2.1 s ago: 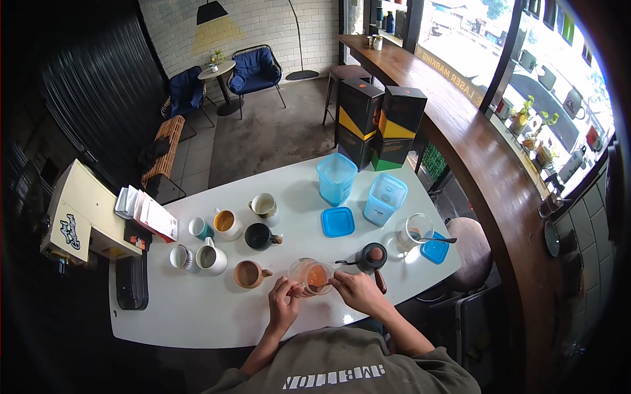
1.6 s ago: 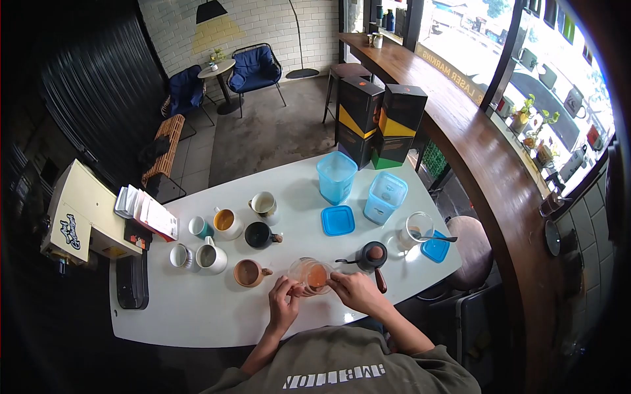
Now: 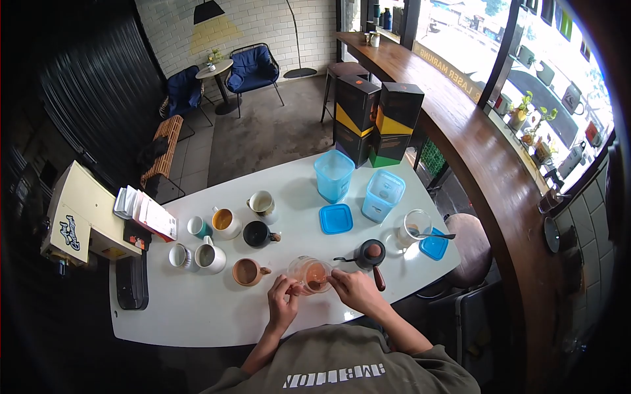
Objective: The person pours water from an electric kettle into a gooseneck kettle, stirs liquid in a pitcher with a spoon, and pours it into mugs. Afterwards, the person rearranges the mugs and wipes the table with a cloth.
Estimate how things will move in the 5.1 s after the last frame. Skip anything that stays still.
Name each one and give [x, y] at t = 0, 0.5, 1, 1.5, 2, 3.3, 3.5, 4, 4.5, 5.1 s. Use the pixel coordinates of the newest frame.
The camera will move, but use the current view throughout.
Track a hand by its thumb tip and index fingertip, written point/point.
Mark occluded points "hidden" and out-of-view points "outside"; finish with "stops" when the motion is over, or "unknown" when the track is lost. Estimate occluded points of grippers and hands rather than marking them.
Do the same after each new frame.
clear glass pitcher: [311, 275] [309, 276] [309, 275] [309, 275] [308, 275] [306, 273] [307, 274] [297, 277] [259, 294] [225, 308]
metal spoon: [323, 282] [322, 282] [319, 282] [319, 284] [319, 281] [318, 282] [318, 281] [311, 282] [271, 262] [252, 268]
right hand: [330, 278]/[334, 279] [328, 280]/[333, 280] [328, 276]/[328, 276] [328, 277]/[330, 277] [329, 278]/[332, 279] [326, 277]/[332, 279] [327, 277]/[332, 279] [327, 274]/[332, 279] [296, 246]/[301, 261] [257, 259]/[269, 267]

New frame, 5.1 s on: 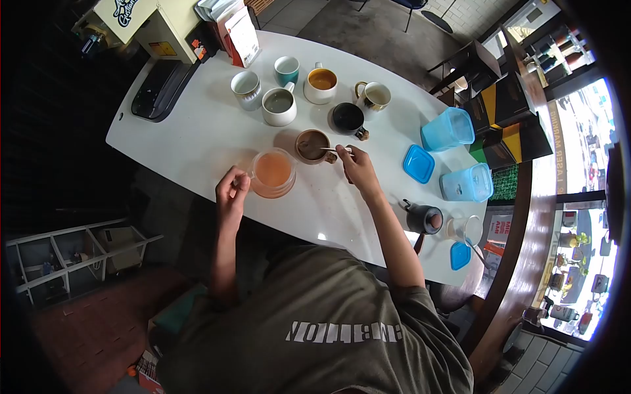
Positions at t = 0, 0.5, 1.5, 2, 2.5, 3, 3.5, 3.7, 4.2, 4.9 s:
clear glass pitcher: [272, 172] [285, 165] [272, 155] [259, 151] [248, 143] [283, 128] [358, 140] [372, 142] [384, 144] [400, 142]
white mug with grey interior: [279, 106] [279, 106] [283, 109] [284, 110] [286, 94] [352, 128] [364, 172] [369, 175] stops
left hand: [249, 173]/[246, 181] [260, 163]/[256, 172] [247, 156]/[243, 168] [232, 153]/[231, 162] [220, 148]/[221, 157] [253, 117]/[243, 128] [345, 134]/[332, 129] [364, 145]/[354, 137] [379, 164]/[378, 155] [383, 175]/[392, 169]
right hand: [338, 144]/[338, 159] [358, 123]/[363, 126] [304, 101]/[300, 96] [302, 105]/[309, 114] [306, 87]/[312, 100] [381, 132]/[386, 154] [387, 183]/[377, 190] [390, 185]/[380, 193] stops

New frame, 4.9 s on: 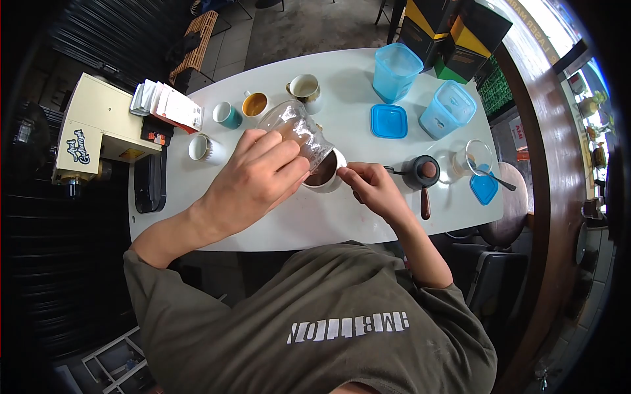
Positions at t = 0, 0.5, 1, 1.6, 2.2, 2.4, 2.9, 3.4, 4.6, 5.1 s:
clear glass pitcher: [296, 135] [296, 143] [270, 153] [237, 195] [266, 204] stops
white mug with grey interior: [324, 169] [326, 170] [315, 169] [267, 93] [255, 70] [259, 73] [265, 77] stops
white patterned mug: [205, 149] [205, 149] [205, 149] [205, 149] [205, 149] [205, 149] [205, 149] [205, 149] [236, 155] [238, 155]
cream mug with gold handle: [305, 92] [305, 92] [305, 92] [305, 92] [305, 92] [305, 92] [305, 92] [305, 92] [344, 122] [347, 123]
left hand: [297, 175]/[297, 166] [289, 187]/[292, 188] [269, 188]/[262, 193] [215, 206]/[220, 213] [250, 214]/[251, 223] [256, 214]/[255, 219] [237, 212]/[234, 206] [204, 170]/[183, 167] [250, 159]/[226, 141] [218, 110]/[210, 100]
right hand: [342, 168]/[341, 176] [339, 169]/[337, 178] [336, 169]/[339, 187] [293, 77]/[307, 94] [262, 56]/[271, 63] [268, 60]/[276, 66] [276, 66]/[284, 73] [282, 65]/[287, 67] [345, 130]/[334, 104] [260, 110]/[246, 91]

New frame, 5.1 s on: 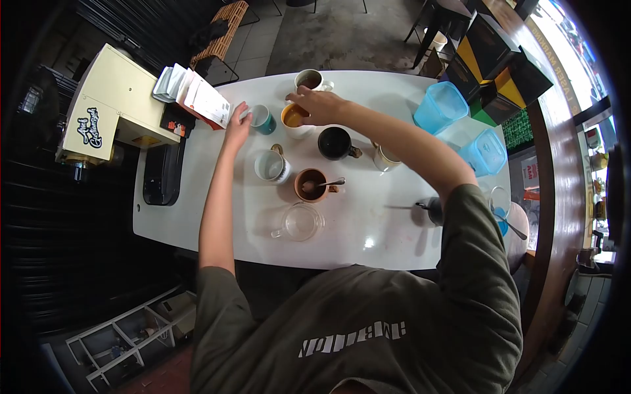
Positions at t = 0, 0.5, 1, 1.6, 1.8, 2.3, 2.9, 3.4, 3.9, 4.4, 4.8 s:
teal cup: [261, 119] [269, 123] [279, 130] stops
white mug with yellow interior: [296, 118] [299, 122] [311, 123] stops
black gooseneck kettle: [436, 210] [436, 210] [436, 210] [436, 210] [436, 210] [436, 210] [449, 219] [449, 212] [449, 201] [427, 188] [424, 194]
left hand: [252, 111]/[245, 99] [259, 120]/[263, 102] [261, 122]/[251, 108] [247, 215]/[249, 206] [249, 217]/[254, 206] [249, 218]/[256, 208] [287, 235]/[278, 224] [274, 228]/[274, 223] [260, 224]/[258, 218] stops
right hand: [302, 123]/[290, 99] [299, 130]/[290, 106] [312, 118]/[306, 93] [464, 212]/[460, 215] [467, 236]/[464, 241] [450, 231]/[448, 234] [451, 230]/[442, 242] [449, 227]/[442, 242] [449, 214]/[441, 231] [428, 202]/[423, 219] [427, 205]/[424, 220]

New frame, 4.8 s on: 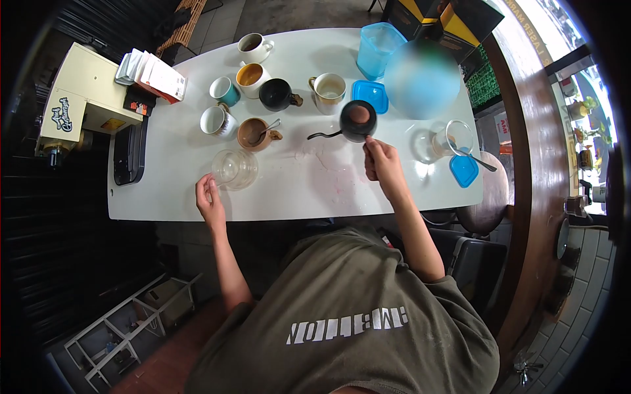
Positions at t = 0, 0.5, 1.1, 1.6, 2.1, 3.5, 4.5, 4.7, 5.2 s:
metal spoon: [267, 130] [267, 130] [269, 119] [263, 108] stops
brown ceramic mug: [254, 134] [254, 134] [256, 128] [250, 119] stops
black gooseneck kettle: [358, 120] [410, 149] [417, 158] [418, 154] stops
olive and black cloth: hidden hidden hidden hidden hidden [459, 285] [278, 140] [281, 133] [330, 150]
left hand: [211, 178]/[208, 172] [258, 141]/[247, 101] [263, 133]/[255, 111] [258, 126]/[247, 104] [248, 122]/[244, 101] [405, 272]/[409, 267] [233, 221]/[234, 216] [228, 213]/[230, 208] [236, 209]/[238, 205]
right hand: [369, 136]/[368, 153] [420, 166]/[412, 177] [425, 174]/[417, 184] [425, 169]/[417, 180] [425, 165]/[414, 175] [463, 293]/[464, 287] [283, 157]/[289, 134] [280, 153]/[278, 139] [334, 147]/[334, 138]

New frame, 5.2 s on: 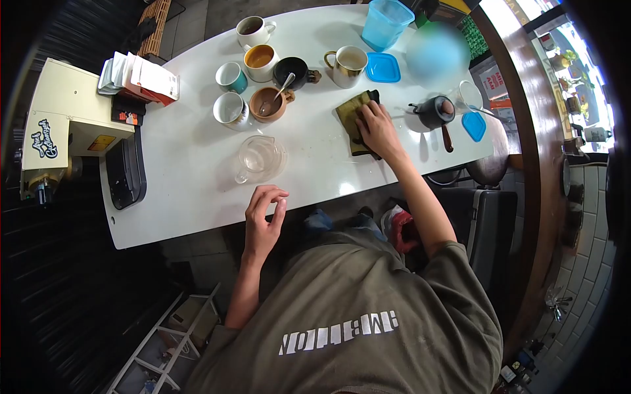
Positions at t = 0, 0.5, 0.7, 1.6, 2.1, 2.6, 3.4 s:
olive and black cloth: [359, 122] [341, 163] [390, 144] [359, 169] [325, 144] [344, 135] [415, 192]
left hand: [282, 197]/[284, 193] [322, 230]/[323, 226] [342, 247]/[344, 244] [344, 261]/[346, 258] [329, 272]/[332, 269] [317, 283]/[320, 280] [370, 244]/[373, 242]
right hand: [362, 118]/[360, 109] [348, 169]/[332, 158] [387, 142]/[381, 133] [369, 169]/[355, 161] [322, 143]/[314, 136] [339, 129]/[335, 125] [426, 181]/[425, 180]

